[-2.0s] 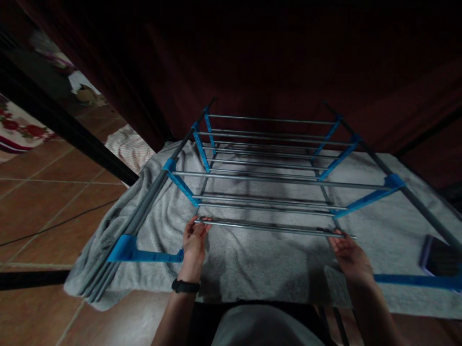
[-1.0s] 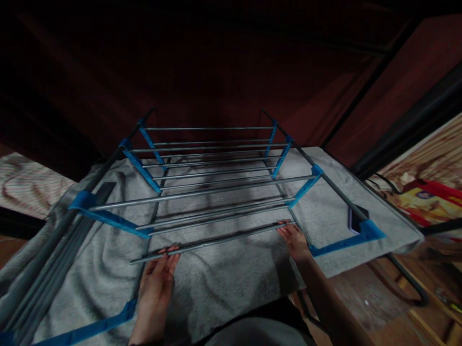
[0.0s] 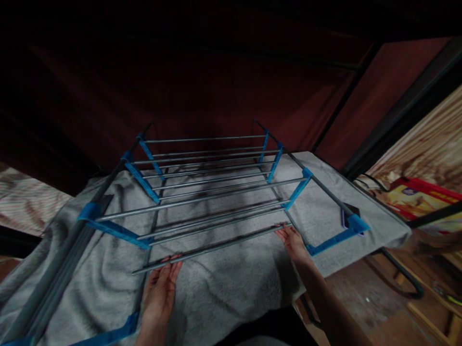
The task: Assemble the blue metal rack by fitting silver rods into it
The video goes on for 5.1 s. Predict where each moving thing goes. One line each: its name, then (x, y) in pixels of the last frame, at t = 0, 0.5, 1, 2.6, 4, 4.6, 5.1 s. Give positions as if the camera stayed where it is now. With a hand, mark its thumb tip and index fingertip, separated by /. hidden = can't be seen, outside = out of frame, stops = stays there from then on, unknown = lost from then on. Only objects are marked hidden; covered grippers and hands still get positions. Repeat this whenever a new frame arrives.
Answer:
silver metal rod: (225, 243) (226, 247) (225, 246) (223, 239) (191, 237) (173, 236) (158, 195)
left hand: (169, 264)/(167, 263) (164, 261)/(167, 260) (165, 263)/(167, 263) (189, 243)/(188, 241) (226, 237)/(222, 232) (235, 244)/(230, 236) (236, 250)/(231, 238)
right hand: (283, 226)/(289, 231) (283, 226)/(287, 229) (284, 227)/(287, 228) (289, 232)/(291, 230) (280, 235)/(278, 234) (254, 250)/(250, 250) (246, 258)/(242, 256)

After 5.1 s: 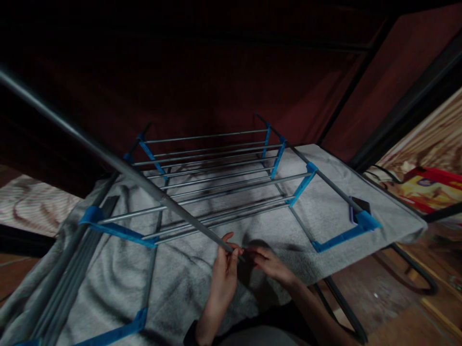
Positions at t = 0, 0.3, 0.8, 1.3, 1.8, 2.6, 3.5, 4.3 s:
silver metal rod: (159, 195) (167, 163) (259, 171) (236, 224) (230, 244) (238, 242) (240, 236) (242, 234)
left hand: (238, 249)/(233, 236) (229, 250)/(225, 239) (206, 256)/(208, 248) (188, 273)/(192, 260) (181, 280)/(194, 262) (184, 274)/(186, 265) (164, 271)/(160, 267) (158, 270)/(156, 270)
right hand: (250, 256)/(245, 254) (261, 244)/(256, 243) (271, 232)/(268, 231) (284, 217)/(280, 215) (293, 212)/(292, 209) (294, 211)/(297, 214) stops

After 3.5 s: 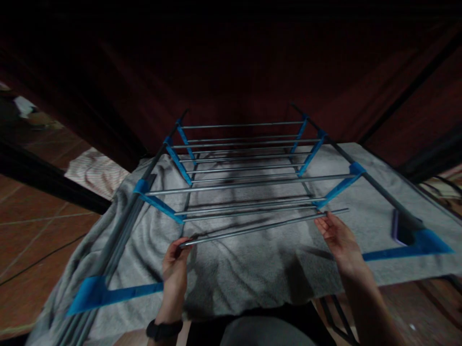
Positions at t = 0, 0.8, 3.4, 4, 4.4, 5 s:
silver metal rod: (261, 228) (264, 226) (257, 235) (259, 233) (257, 234) (255, 235)
left hand: (190, 244)/(186, 240) (185, 242)/(183, 243) (198, 239)/(194, 240) (203, 238)/(200, 238) (203, 239)/(201, 240) (203, 241)/(201, 242)

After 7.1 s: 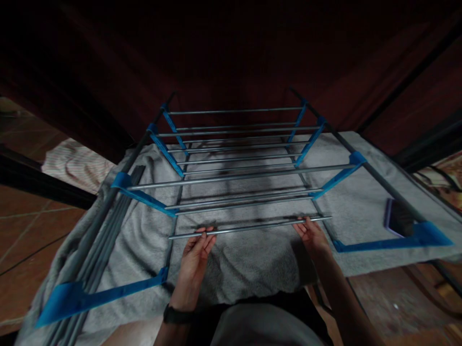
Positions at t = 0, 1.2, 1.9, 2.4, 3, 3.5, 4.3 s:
silver metal rod: (251, 227) (247, 227) (247, 227) (239, 228) (234, 230) (234, 231) (238, 232)
left hand: (206, 234)/(203, 233) (202, 231)/(197, 240) (217, 235)/(212, 233) (219, 235)/(211, 238) (223, 235)/(217, 235) (233, 234)/(227, 235) (242, 236)/(236, 234)
right hand: (307, 218)/(307, 222) (305, 219)/(305, 218) (304, 218)/(305, 222) (304, 218)/(301, 218) (307, 218)/(307, 222) (304, 218)/(304, 221) (277, 228)/(277, 226)

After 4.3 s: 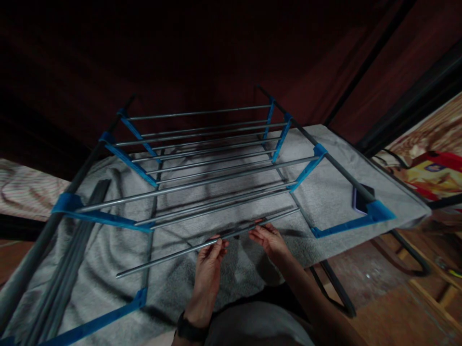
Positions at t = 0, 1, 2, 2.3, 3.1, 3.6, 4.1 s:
silver metal rod: (219, 237) (233, 232) (223, 234) (221, 234) (216, 235) (209, 233) (191, 232)
left hand: (223, 241)/(218, 240) (190, 243)/(185, 250) (121, 252)/(137, 241) (111, 251)/(129, 243) (110, 243)/(130, 234) (133, 236)/(151, 226) (142, 235)/(158, 223)
right hand: (257, 227)/(258, 225) (267, 223)/(269, 221) (274, 226)/(274, 224) (288, 224)/(289, 225) (296, 229)/(299, 225) (293, 230)/(296, 225) (281, 233)/(283, 227)

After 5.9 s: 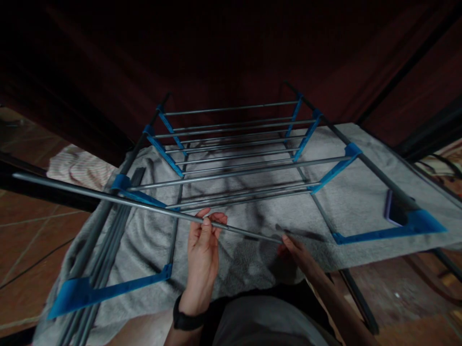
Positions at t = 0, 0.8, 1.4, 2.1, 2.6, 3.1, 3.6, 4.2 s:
silver metal rod: (178, 214) (166, 205) (158, 176) (184, 151) (279, 160) (265, 215) (253, 230) (260, 226)
left hand: (209, 219)/(208, 212) (227, 224)/(223, 215) (246, 235)/(241, 226) (239, 239)/(237, 227) (221, 245)/(223, 239) (204, 250)/(210, 240) (202, 249)/(208, 241) (179, 237)/(172, 230)
right hand: (283, 235)/(280, 249) (270, 250)/(268, 251) (259, 255)/(257, 257) (267, 241)/(262, 240) (280, 228)/(275, 227) (295, 220)/(291, 213) (302, 215)/(301, 216) (307, 218)/(306, 218)

